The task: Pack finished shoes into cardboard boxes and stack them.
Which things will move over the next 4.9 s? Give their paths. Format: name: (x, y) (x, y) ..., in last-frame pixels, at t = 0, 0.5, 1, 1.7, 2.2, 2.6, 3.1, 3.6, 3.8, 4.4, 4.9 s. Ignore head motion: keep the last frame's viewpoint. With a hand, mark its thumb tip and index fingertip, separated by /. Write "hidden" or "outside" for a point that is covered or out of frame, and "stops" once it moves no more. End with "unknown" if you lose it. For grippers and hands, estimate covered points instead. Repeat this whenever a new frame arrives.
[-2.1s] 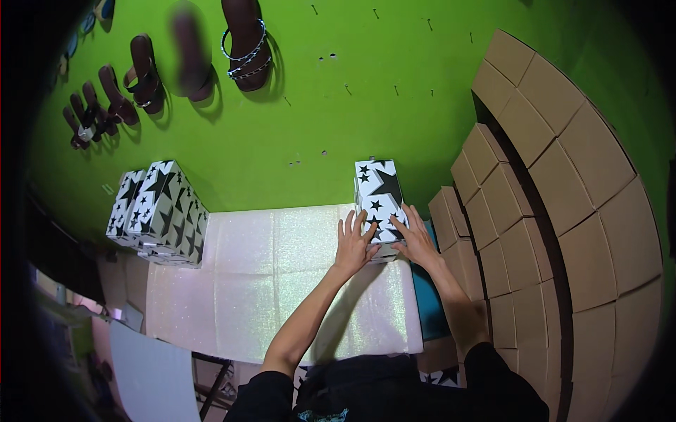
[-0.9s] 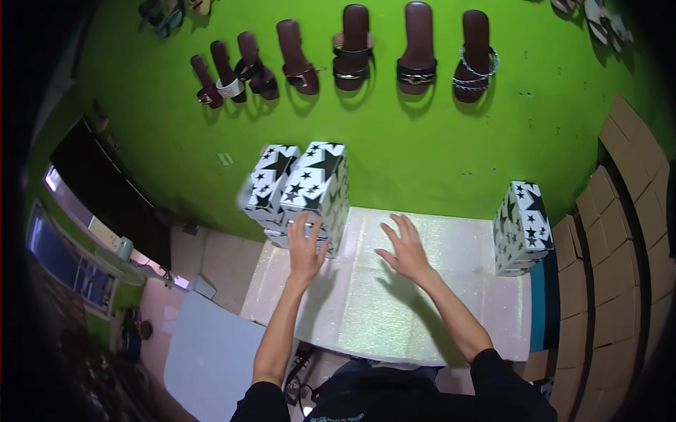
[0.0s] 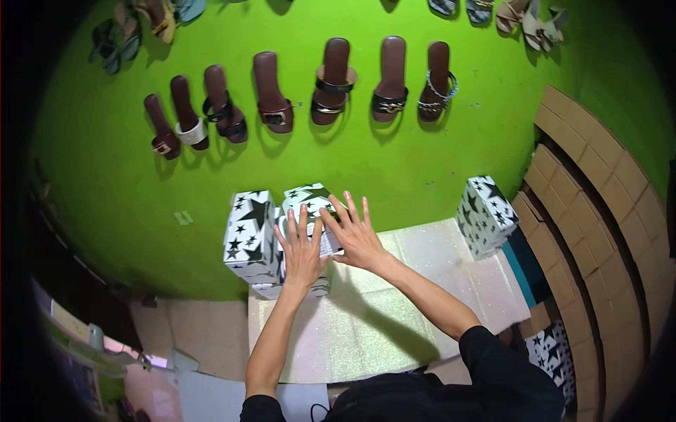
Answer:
white shoe box with black stars: (312, 216) (416, 267) (440, 310) (455, 324) (459, 328) (463, 324) (461, 324) (461, 319) (455, 320) stops
left hand: (324, 255)/(319, 218) (383, 296)/(372, 250) (425, 335)/(424, 302) (449, 344)/(448, 334) (449, 355)/(453, 345) (453, 344)/(453, 341) (451, 346)/(450, 343) (447, 311)/(446, 306) (441, 325)/(435, 313) (431, 335)/(424, 316) (423, 337)/(413, 325)
right hand: (334, 255)/(323, 212) (442, 306)/(439, 270) (472, 333)/(474, 287) (470, 338)/(468, 320) (480, 341)/(480, 337) (485, 330)/(489, 328) (487, 327)/(490, 327) (471, 278)/(470, 274) (469, 299)/(467, 287) (474, 315)/(473, 302) (486, 313)/(491, 296)

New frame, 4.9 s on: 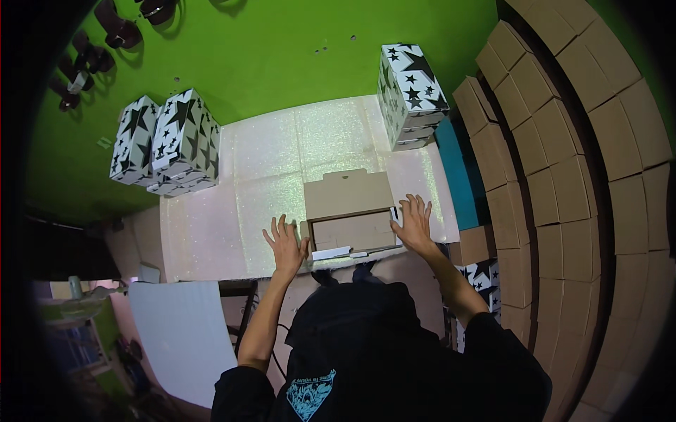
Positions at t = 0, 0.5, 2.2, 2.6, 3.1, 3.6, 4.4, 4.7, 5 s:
left hand: (306, 239)/(293, 223) (312, 245)/(305, 241) (324, 263)/(298, 218) (308, 283)/(290, 235) (319, 272)/(306, 226) (323, 262)/(311, 226) (319, 248)/(292, 214) (320, 251)/(289, 222) (322, 248)/(290, 223)
right hand: (393, 223)/(402, 202) (401, 223)/(408, 220) (388, 250)/(397, 202) (404, 267)/(411, 219) (392, 260)/(399, 214) (391, 253)/(393, 216) (379, 217)/(382, 193) (341, 170)/(348, 159) (341, 154)/(357, 160)

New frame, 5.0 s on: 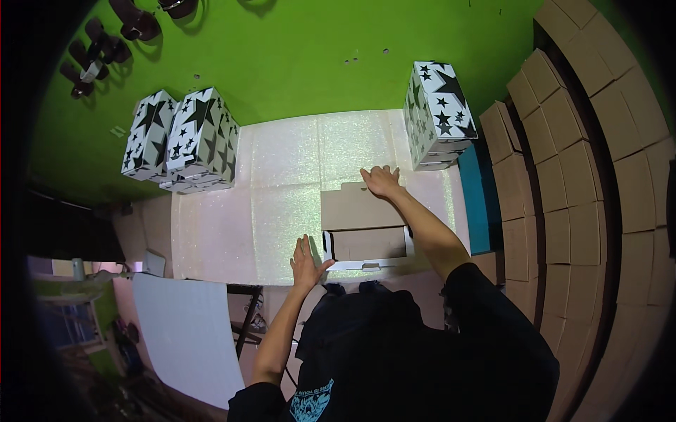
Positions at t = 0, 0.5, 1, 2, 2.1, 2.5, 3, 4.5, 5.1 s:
left hand: (334, 263)/(303, 235) (331, 262)/(303, 238) (319, 258)/(313, 239) (357, 266)/(354, 253) (357, 265)/(354, 253) (356, 264)/(353, 254) (355, 265)/(352, 258) (361, 265)/(356, 248) (347, 250)/(356, 229)
right hand: (361, 170)/(376, 177) (377, 238)/(374, 223) (377, 263)/(376, 250) (376, 263)/(373, 258) (376, 263)/(373, 257) (380, 262)/(378, 251) (372, 266)/(377, 252) (368, 263)/(370, 226) (368, 282)/(370, 244)

